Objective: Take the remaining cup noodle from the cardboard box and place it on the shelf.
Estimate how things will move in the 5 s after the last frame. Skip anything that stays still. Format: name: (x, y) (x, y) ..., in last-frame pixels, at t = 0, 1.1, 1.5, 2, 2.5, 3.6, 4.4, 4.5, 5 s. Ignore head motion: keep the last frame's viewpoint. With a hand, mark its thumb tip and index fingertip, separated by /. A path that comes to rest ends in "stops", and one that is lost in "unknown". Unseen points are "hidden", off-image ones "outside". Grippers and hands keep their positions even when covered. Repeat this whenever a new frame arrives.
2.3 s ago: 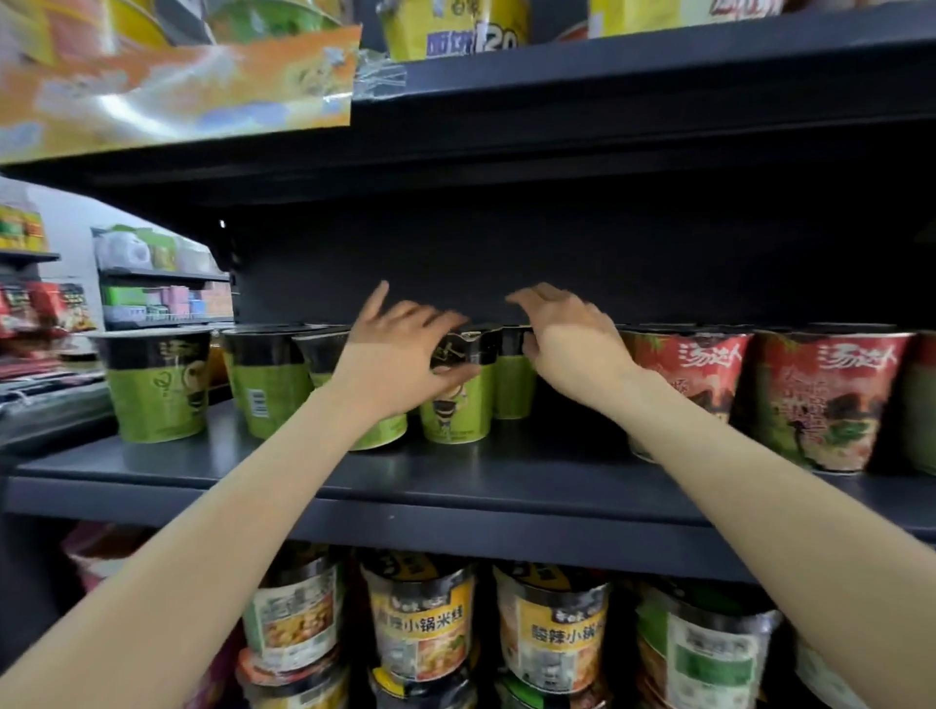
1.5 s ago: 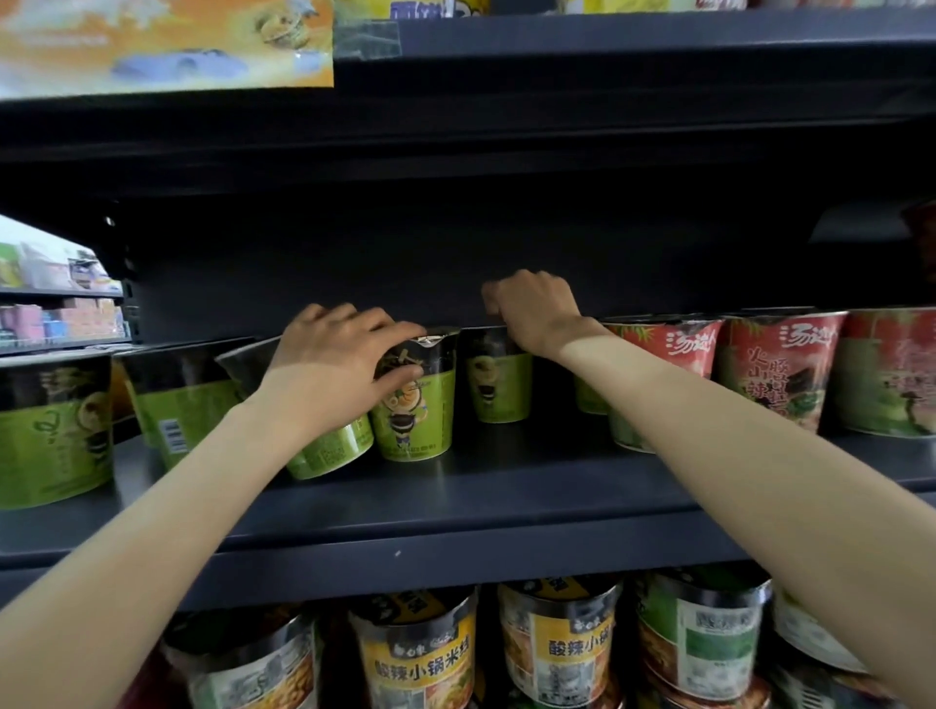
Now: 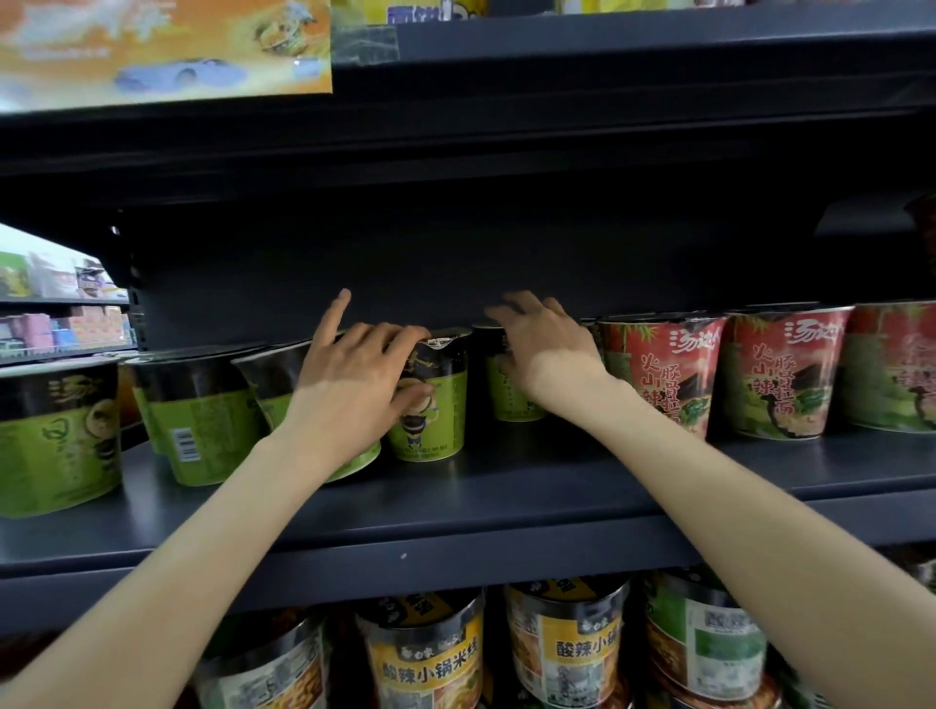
green cup noodle with black rim: (429, 396) (544, 391) stops
green cup noodle with black rim: (307, 412) (333, 411) (333, 411) (333, 411) (286, 421) (306, 421) (422, 404) stops
green cup noodle with black rim: (515, 376) hidden hidden hidden (487, 390) hidden hidden hidden hidden
green cup noodle with black rim: hidden (398, 380) (398, 380) (398, 380) (398, 380) (423, 381) hidden hidden hidden
left hand: (423, 387)/(407, 333) (539, 384)/(505, 317) (534, 388)/(487, 305) (293, 421)/(245, 342) (307, 405)/(221, 320) (308, 413)/(227, 317) (407, 398)/(364, 311) (408, 398)/(364, 310) (381, 412)/(331, 317)
right hand: (499, 353)/(488, 301) (560, 418)/(594, 335) (574, 418)/(602, 332) (401, 394)/(364, 316) (404, 324)/(375, 296) (419, 342)/(406, 313) (436, 425)/(465, 334) (437, 425)/(466, 334) (453, 408)/(459, 334)

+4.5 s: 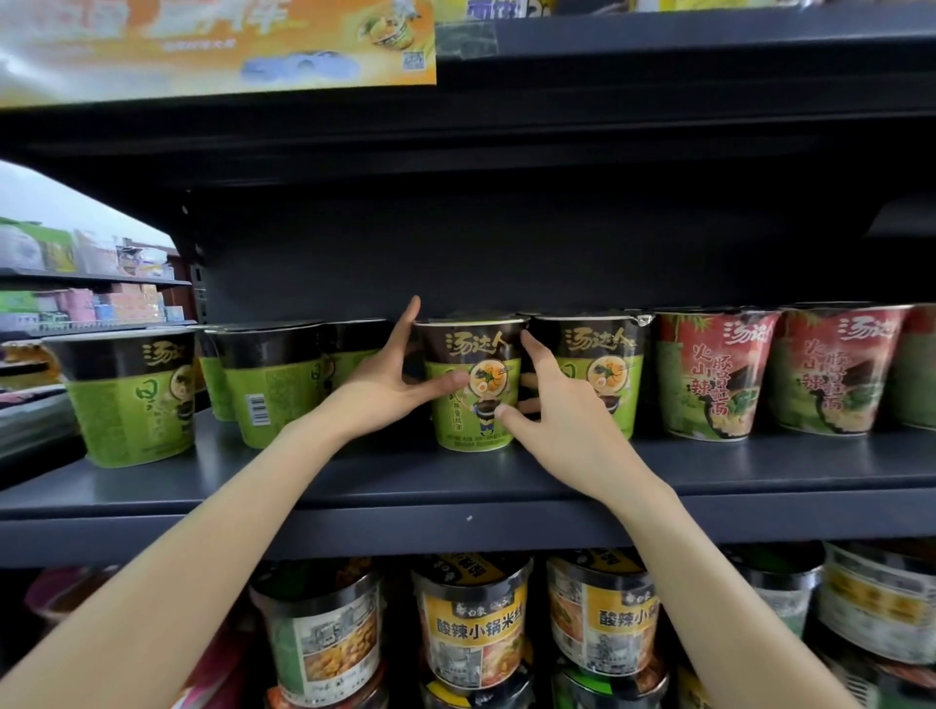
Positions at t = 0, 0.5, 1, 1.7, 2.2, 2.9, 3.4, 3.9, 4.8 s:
green cup noodle with black rim: (275, 383) (275, 383) (277, 386) (270, 385) (271, 384) (275, 385) (274, 384) (344, 386) (355, 388)
green cup noodle with black rim: (355, 360) (355, 360) (335, 370) (346, 369) (381, 368) (375, 366) (372, 366) hidden hidden
left hand: (470, 375)/(423, 291) (448, 385)/(397, 296) (301, 398)/(253, 317) (280, 396)/(243, 324) (281, 394)/(244, 322) (284, 401)/(252, 329) (285, 396)/(253, 325) (337, 380)/(320, 297) (340, 403)/(300, 353)
right hand: (495, 402)/(524, 317) (516, 385)/(523, 316) (350, 328)/(320, 300) (367, 331)/(346, 317) (366, 339)/(345, 310) (388, 335)/(358, 313) (374, 333)/(359, 316) (356, 416)/(394, 327) (349, 416)/(387, 352)

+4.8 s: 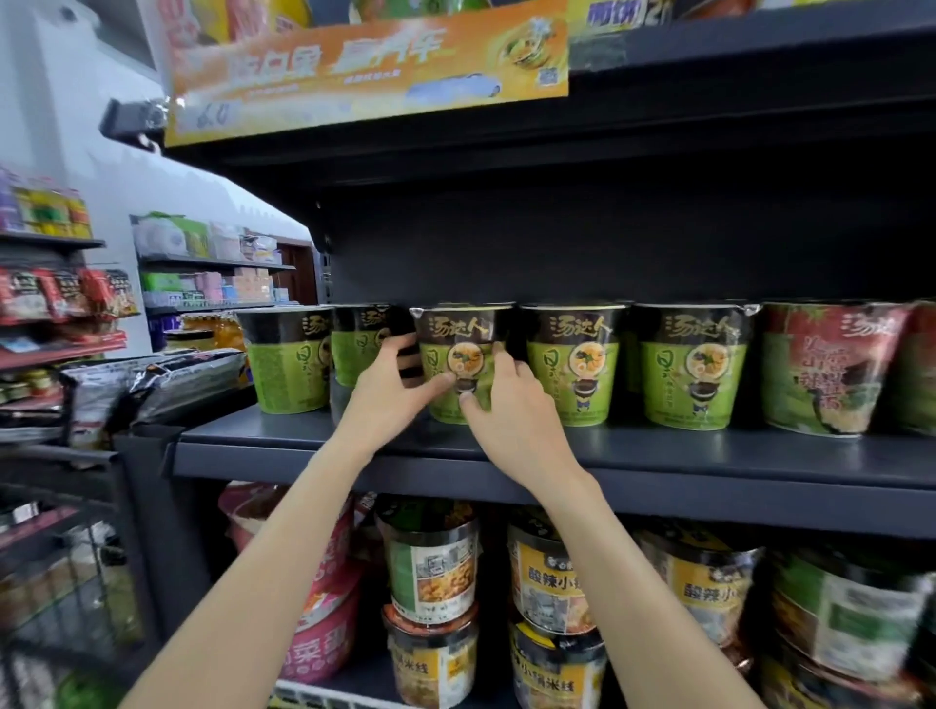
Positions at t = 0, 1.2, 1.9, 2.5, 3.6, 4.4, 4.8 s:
green cup noodle with black rim: (288, 358) (284, 362) (289, 361) (304, 362) (356, 361) stops
green cup noodle with black rim: (361, 346) (354, 346) (385, 347) (402, 348) hidden hidden hidden
left hand: (453, 374)/(418, 330) (283, 355)/(225, 293) (287, 353)/(236, 294) (301, 356)/(255, 294) (341, 340)/(329, 313) (360, 362)/(337, 315) (329, 345)/(301, 303)
right hand: (463, 385)/(495, 331) (357, 304)/(332, 293) (376, 327)/(360, 306) (386, 304)/(371, 299) (317, 401)/(350, 327) (348, 393)/(373, 336) (365, 369)/(371, 327)

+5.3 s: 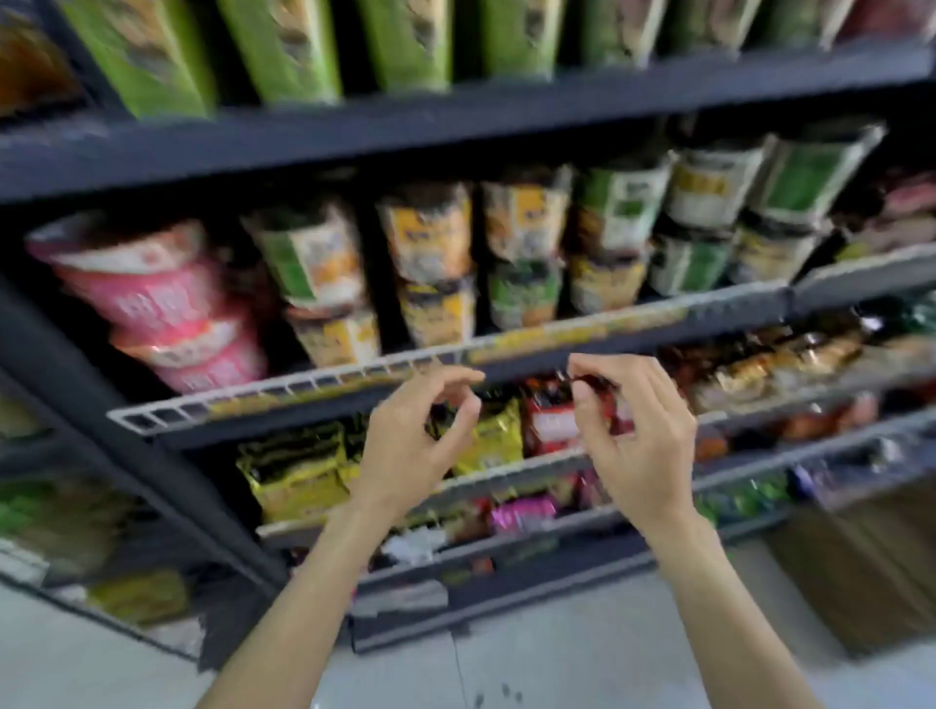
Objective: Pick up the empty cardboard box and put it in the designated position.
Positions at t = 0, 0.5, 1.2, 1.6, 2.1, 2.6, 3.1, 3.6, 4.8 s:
open empty cardboard box: (863, 563) (863, 563) (863, 563) (863, 563) (925, 585) (871, 680) outside outside outside
left hand: (478, 394)/(484, 376) (742, 652)/(739, 641) outside (893, 571)/(872, 568) (887, 552)/(851, 541) (878, 653)/(800, 651) outside outside outside
right hand: (582, 375)/(570, 357) outside outside outside outside outside outside outside outside

